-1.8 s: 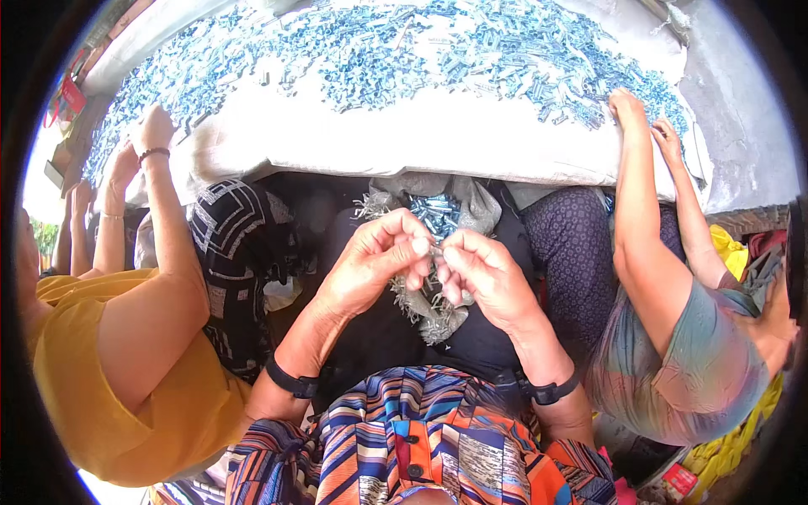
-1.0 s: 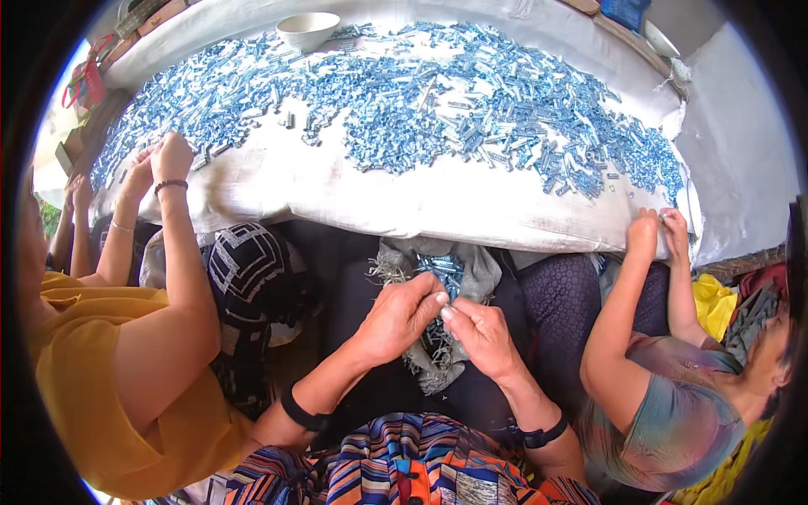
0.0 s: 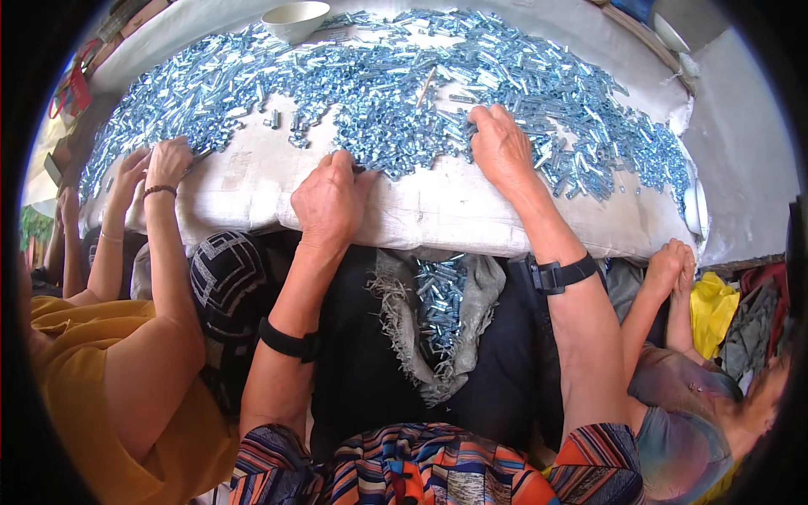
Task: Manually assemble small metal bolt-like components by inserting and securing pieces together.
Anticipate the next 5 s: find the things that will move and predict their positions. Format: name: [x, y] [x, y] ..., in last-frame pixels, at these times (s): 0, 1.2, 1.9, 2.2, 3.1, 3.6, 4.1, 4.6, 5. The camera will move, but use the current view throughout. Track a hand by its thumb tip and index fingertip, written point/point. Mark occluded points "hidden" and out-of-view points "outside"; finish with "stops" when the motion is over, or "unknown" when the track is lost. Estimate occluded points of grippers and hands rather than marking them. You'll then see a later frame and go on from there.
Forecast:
metal bolt sleeve: [472, 124] [456, 266] [464, 298] [465, 303] [451, 295] [454, 311] [457, 320] [441, 322] [442, 314]
small metal cone nut: [357, 168] [436, 263] [453, 300] [453, 304] [439, 296] [439, 312] [446, 323] [430, 319] [433, 311]
left hand: [365, 176]/[347, 171] [427, 262]/[432, 255] [445, 304]/[445, 299] [445, 308]/[443, 307] [429, 297]/[432, 293] [433, 315]/[431, 317] [438, 322]/[432, 320] [430, 311]/[429, 312] [428, 304]/[428, 303]
right hand: [482, 131]/[477, 123] [475, 271]/[470, 267] [482, 292]/[475, 298] [481, 304]/[476, 309] [473, 303]/[465, 303] [468, 315]/[468, 314] [474, 321]/[465, 322] [461, 319]/[452, 324] [456, 316]/[444, 316]

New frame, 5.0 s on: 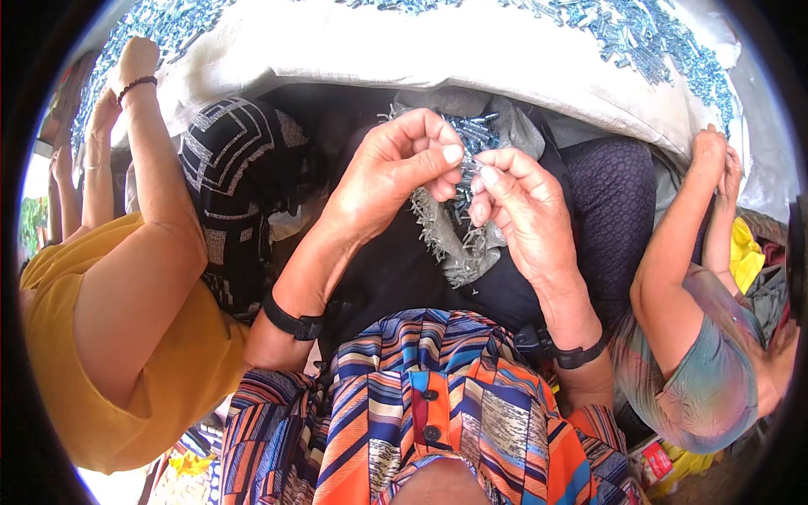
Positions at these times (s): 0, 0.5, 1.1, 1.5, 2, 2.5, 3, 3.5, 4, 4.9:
metal bolt sleeve: [475, 165] [479, 160] [485, 159] [496, 164] [471, 200] hidden hidden hidden hidden hidden
small metal cone nut: [463, 158] [469, 152] [472, 148] [483, 153] hidden hidden hidden hidden hidden hidden
metal bolt sleeve: hidden hidden hidden hidden hidden hidden hidden [514, 4] [528, 9] [489, 88]
small metal cone nut: hidden hidden hidden hidden hidden hidden hidden hidden [429, 54] [471, 85]
left hand: [457, 149]/[457, 149] [466, 143]/[465, 146] [460, 139]/[463, 144] [468, 148]/[471, 150] [464, 192]/[460, 186] [431, 113]/[419, 113] [409, 28]/[396, 19] [396, 25]/[392, 24] [421, 53]/[436, 47] [460, 81]/[464, 80]
right hand: [492, 168]/[477, 168] [490, 170]/[483, 169] [494, 175]/[485, 169] [500, 176]/[501, 164] [490, 202]/[476, 202] [541, 66]/[543, 61] [539, 10]/outside [532, 12]/[530, 5] [533, 21]/outside [518, 87]/[520, 86]

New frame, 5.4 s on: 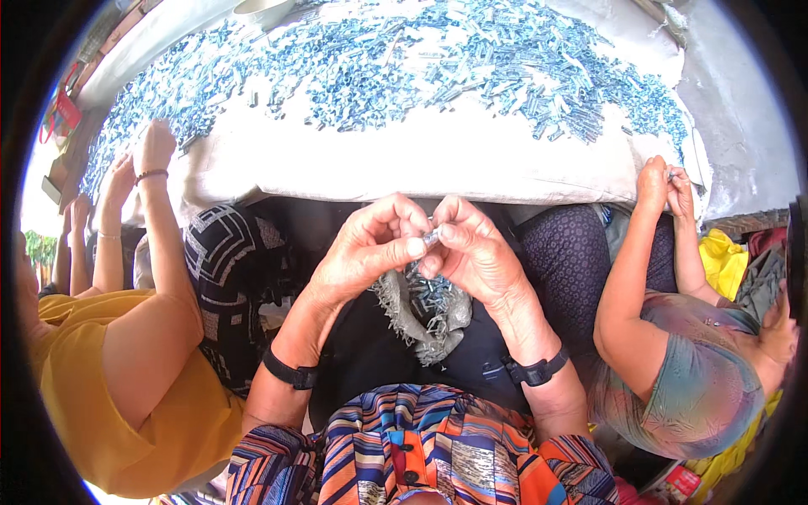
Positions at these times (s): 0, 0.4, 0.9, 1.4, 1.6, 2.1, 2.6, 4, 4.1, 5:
metal bolt sleeve: hidden hidden hidden [475, 129] [470, 141] [448, 161] [438, 198] [476, 235] [470, 235] hidden
small metal cone nut: hidden hidden hidden hidden [406, 106] [432, 162] [428, 195] [466, 241] [459, 236] hidden
left hand: [422, 244]/[423, 232] [406, 211]/[403, 211] [393, 128]/[388, 119] [410, 117]/[401, 109] [409, 113]/[401, 106] [427, 165]/[423, 169] [425, 195]/[420, 199] [461, 245]/[462, 236] [453, 239]/[455, 234] [395, 199]/[389, 194]
right hand: [449, 224]/[444, 228] [469, 153]/[470, 153] [465, 97]/[452, 86] [474, 133]/[470, 117] [486, 134]/[483, 134] [471, 155]/[469, 156] [446, 224]/[436, 200] [499, 235]/[493, 233] [494, 236]/[488, 237] [452, 241]/[458, 235]

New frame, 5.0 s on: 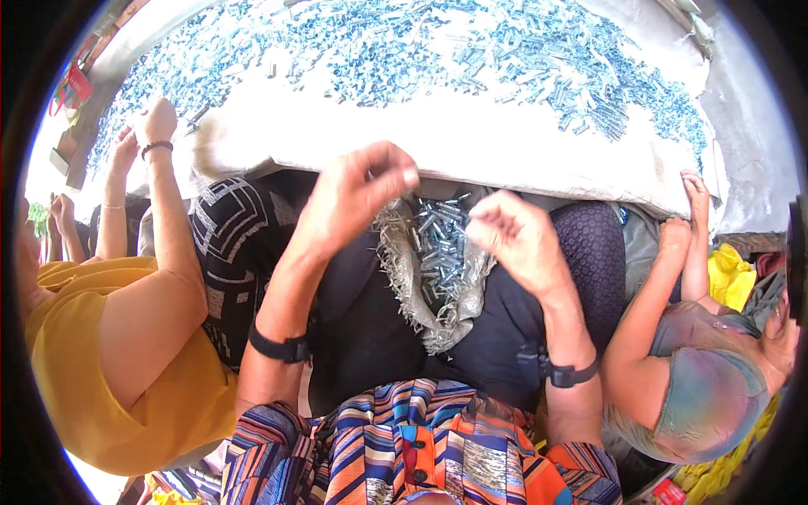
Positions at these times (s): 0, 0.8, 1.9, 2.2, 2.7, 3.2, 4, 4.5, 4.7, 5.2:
metal bolt sleeve: hidden [472, 74] [496, 148] [487, 158] [470, 185] [463, 210] [455, 200] [454, 221] hidden hidden
small metal cone nut: hidden hidden hidden [471, 146] [461, 178] [454, 206] [443, 198] [444, 217] hidden hidden
heap of bluish metal bolt parts: [417, 50] [417, 50] [417, 50] [417, 50] [417, 50] [417, 50] [417, 50] [417, 50] [417, 50] [447, 51]
left hand: [414, 182]/[408, 177] [423, 89]/[417, 86] [412, 94]/[403, 91] [462, 142]/[468, 142] [455, 174]/[453, 178] [442, 198]/[447, 202] [436, 190]/[445, 195] [442, 211]/[442, 206] [398, 92]/[383, 76] [446, 90]/[423, 54]
right hand: [470, 229]/[476, 224] [480, 85]/[475, 69] [505, 159]/[497, 154] [503, 166]/[495, 165] [491, 184]/[483, 183] [477, 205]/[468, 210] [468, 205]/[464, 206] [467, 220]/[460, 227] [476, 204]/[473, 200] [495, 58]/[504, 41]

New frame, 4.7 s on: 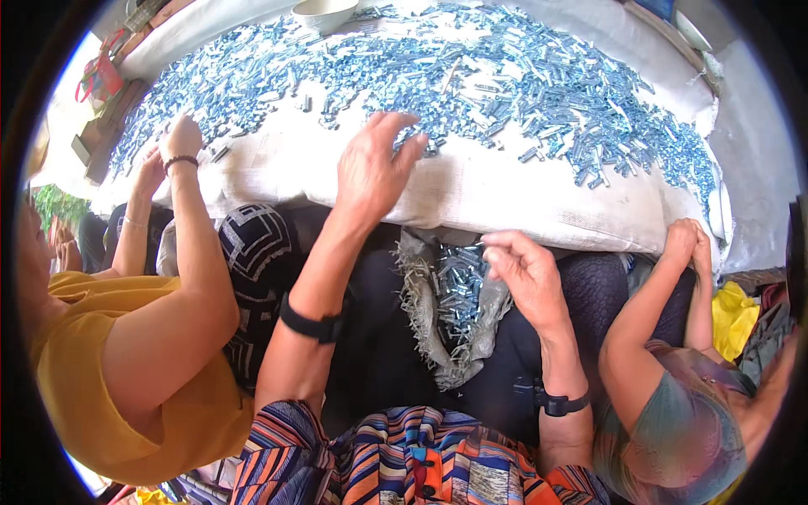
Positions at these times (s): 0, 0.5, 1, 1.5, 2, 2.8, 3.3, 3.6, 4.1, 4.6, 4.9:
metal bolt sleeve: hidden hidden hidden hidden [497, 106] [484, 188] [470, 196] [465, 218] [499, 249] [494, 258] [485, 287]
small metal cone nut: hidden hidden hidden hidden hidden [405, 168] [397, 179] [447, 214] [478, 247] [484, 257] [476, 290]
heap of bluish metal bolt parts: [448, 91] [468, 98] [473, 113] [467, 113] [454, 122] stops
left hand: [422, 140]/[409, 123] [465, 138]/[445, 100] [493, 182]/[490, 133] [514, 195]/[504, 139] [443, 125]/[443, 109] [405, 177]/[398, 172] [392, 180]/[389, 185] [437, 212]/[442, 203] [471, 247]/[474, 241] [476, 255]/[475, 254] [473, 289]/[473, 280]
right hand: [490, 253]/[487, 248] [512, 107]/[521, 89] [502, 154]/[506, 131] [517, 146]/[524, 125] [501, 113]/[504, 106] [493, 197]/[495, 190] [483, 214]/[483, 203] [477, 232]/[479, 213] [514, 245]/[509, 244] [513, 260]/[511, 258] [502, 280]/[495, 284]

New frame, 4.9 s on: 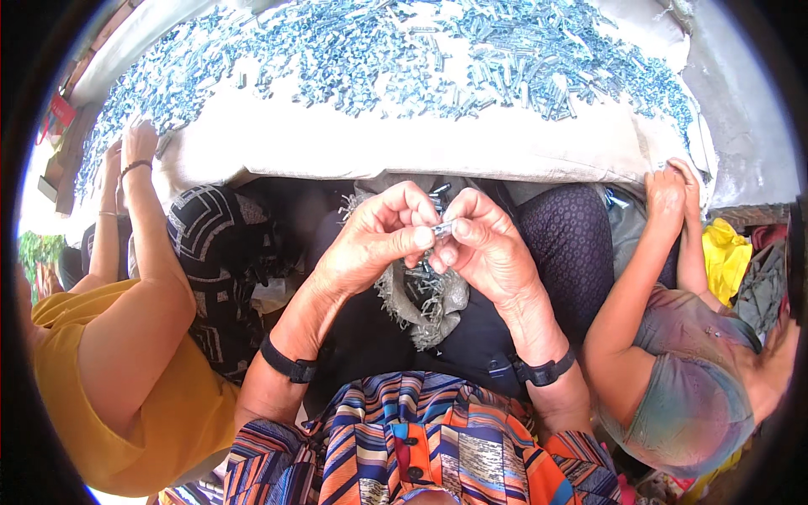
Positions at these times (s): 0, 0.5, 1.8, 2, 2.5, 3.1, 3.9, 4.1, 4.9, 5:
frayed gray woven sack of bolts: [423, 278] [423, 278] [423, 278] [423, 278] [423, 278] [423, 278] [423, 278] [423, 278] [419, 257] [419, 260]
metal bolt sleeve: hidden [487, 105] [430, 175] [430, 182] [428, 247] [428, 251] [425, 326] [428, 333] hidden hidden
small metal cone nut: hidden hidden [413, 175] [413, 181] [414, 248] [412, 252] [414, 329] [420, 336] hidden hidden
left hand: [428, 231]/[430, 222] [369, 142]/[361, 133] [410, 178]/[408, 168] [411, 187]/[406, 177] [415, 265]/[407, 254] [407, 265]/[409, 254] [414, 349]/[411, 321] [418, 353]/[415, 329] [342, 225]/[334, 216] [342, 235]/[341, 234]
right hand: [462, 219]/[456, 224] [479, 109]/[489, 104] [455, 172]/[451, 170] [455, 177]/[451, 176] [445, 248]/[448, 250] [446, 248]/[446, 250] [436, 323]/[437, 320] [436, 328]/[436, 328] [507, 199]/[504, 204] [519, 211]/[515, 220]

